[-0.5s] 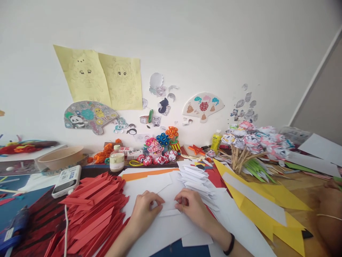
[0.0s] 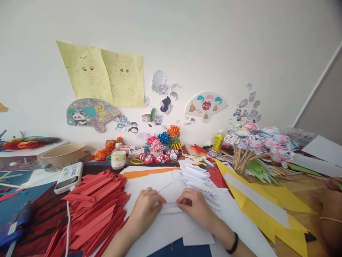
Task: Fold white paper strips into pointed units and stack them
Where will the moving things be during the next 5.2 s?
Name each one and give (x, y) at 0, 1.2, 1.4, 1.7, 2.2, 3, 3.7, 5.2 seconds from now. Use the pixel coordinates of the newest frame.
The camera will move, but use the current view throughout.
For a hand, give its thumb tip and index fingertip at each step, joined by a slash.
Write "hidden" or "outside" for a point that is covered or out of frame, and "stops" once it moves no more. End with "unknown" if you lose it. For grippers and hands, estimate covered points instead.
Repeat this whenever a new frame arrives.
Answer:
left hand: (161, 204)/(168, 204) (168, 211)/(167, 211) (168, 212)/(167, 212) (168, 212)/(166, 213) (167, 208)/(167, 211) (165, 208)/(167, 207) (162, 208)/(166, 209) (164, 210)/(163, 216)
right hand: (180, 205)/(178, 206) (176, 207)/(174, 209) (177, 207)/(176, 211) (178, 207)/(175, 210) (180, 206)/(176, 213) (177, 208)/(173, 205) (180, 206)/(176, 208) (183, 213)/(179, 214)

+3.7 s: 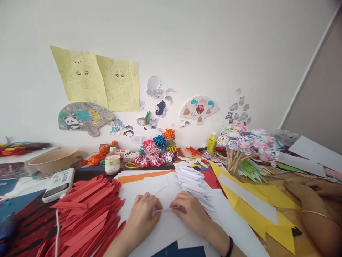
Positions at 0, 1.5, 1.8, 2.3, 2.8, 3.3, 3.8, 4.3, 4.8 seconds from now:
white paper strip: (166, 210) (166, 214) (167, 210) (167, 206) (167, 202) (192, 177) (191, 178) hidden hidden
white paper strip: (155, 186) (155, 186) (155, 186) (155, 186) (155, 186) (155, 186) (155, 186) (155, 182) (163, 185)
left hand: (156, 212)/(160, 213) (159, 213)/(157, 220) (157, 210)/(157, 216) (158, 204)/(157, 212) (156, 197)/(157, 206) (150, 194)/(154, 187) (144, 195)/(148, 198) (151, 190)/(151, 193) (159, 183)/(160, 180)
right hand: (174, 209)/(171, 210) (177, 216)/(173, 216) (173, 213)/(174, 211) (178, 206)/(176, 209) (177, 201)/(173, 198) (199, 176)/(198, 178) (200, 178)/(199, 179) (193, 181)/(190, 182) (164, 178)/(164, 184)

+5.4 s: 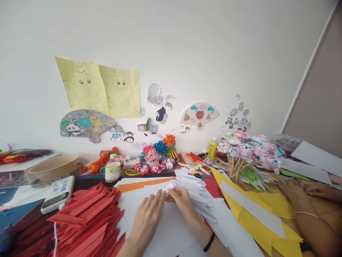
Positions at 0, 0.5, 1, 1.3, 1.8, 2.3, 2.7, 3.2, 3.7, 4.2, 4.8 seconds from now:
white paper strip: (167, 193) (161, 206) (159, 211) (159, 209) (159, 217) (158, 219) (160, 212) (166, 209) (168, 204) (172, 198) (166, 201)
left hand: (157, 204)/(166, 193) (160, 195)/(160, 193) (160, 195)/(160, 198) (160, 195)/(160, 200) (160, 195)/(159, 203) (160, 195)/(157, 206) (161, 196)/(160, 207) (166, 201)/(161, 214) (168, 204)/(163, 217) (167, 203)/(164, 222) (166, 200)/(168, 211)
right hand: (167, 189)/(167, 197) (163, 198)/(164, 206) (161, 200)/(162, 206) (164, 197)/(163, 199) (164, 200)/(164, 204) (164, 198)/(165, 204) (166, 196)/(167, 200) (169, 192)/(170, 196) (174, 187)/(175, 190) (178, 182)/(178, 186) (170, 191)/(166, 198)

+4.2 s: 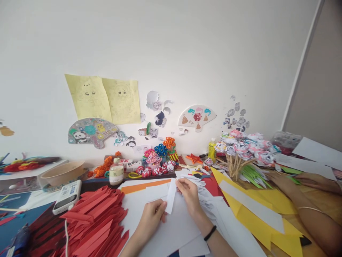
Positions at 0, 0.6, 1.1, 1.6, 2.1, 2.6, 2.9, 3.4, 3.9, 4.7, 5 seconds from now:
white paper strip: (171, 196) (165, 198) (164, 202) (165, 203) (166, 204) (165, 205) (166, 205) (166, 207) (165, 210) (164, 208) (166, 208)
left hand: (166, 200)/(164, 217) (165, 197)/(167, 207) (160, 194)/(161, 194) (159, 194)/(159, 195) (158, 196)/(158, 201) (158, 198)/(161, 195) (157, 191)/(158, 195) stops
right hand: (176, 180)/(176, 184) (168, 188)/(165, 195) (162, 199)/(162, 192) (163, 196)/(160, 192) (162, 200)/(164, 199) (161, 199)/(163, 201) (161, 200)/(162, 202) (161, 201)/(161, 203) (161, 200)/(165, 206) (160, 202)/(163, 205) (162, 200)/(172, 205)

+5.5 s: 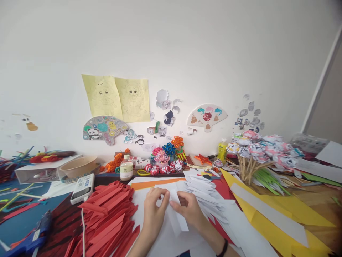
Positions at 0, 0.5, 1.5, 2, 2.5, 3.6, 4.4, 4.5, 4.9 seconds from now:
white paper strip: (176, 209) (176, 210) (177, 213) (178, 211) (181, 212) (164, 178) (168, 179) stops
left hand: (169, 192)/(170, 197) (169, 191)/(170, 196) (169, 195)/(170, 200) (168, 195)/(168, 202) (170, 196)/(170, 201) (168, 186)/(167, 194) (166, 185)/(166, 196) (166, 187)/(165, 185) (163, 191)/(170, 194)
right hand: (171, 201)/(181, 206) (171, 201)/(179, 206) (172, 199)/(186, 203) (174, 196)/(186, 201) (175, 199)/(188, 201) (168, 182)/(171, 188) (170, 183)/(172, 193) (171, 182)/(173, 192) (172, 184)/(178, 193)

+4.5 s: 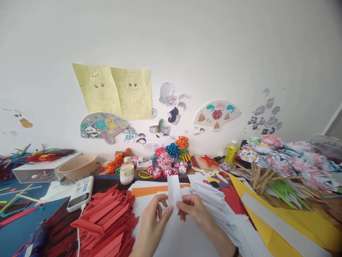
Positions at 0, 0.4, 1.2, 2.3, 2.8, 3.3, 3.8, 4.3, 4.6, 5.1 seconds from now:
white paper strip: (174, 194) (173, 196) (174, 194) (173, 197) (173, 196) (173, 198) (175, 199) (175, 200) (174, 200) (174, 203)
left hand: (171, 207)/(169, 202) (167, 214)/(176, 216) (171, 206)/(170, 211) (170, 208)/(167, 216) (170, 207)/(169, 215) (175, 212)/(175, 220) (176, 216)/(175, 224) (172, 211)/(172, 222) (176, 217)/(175, 226) (173, 214)/(173, 229)
right hand: (177, 201)/(179, 212) (178, 204)/(185, 214) (175, 212)/(172, 208) (174, 208)/(173, 212) (174, 207)/(173, 210) (174, 209)/(173, 211) (176, 209)/(175, 212) (175, 210)/(174, 211) (175, 210)/(174, 211) (176, 207)/(176, 213)

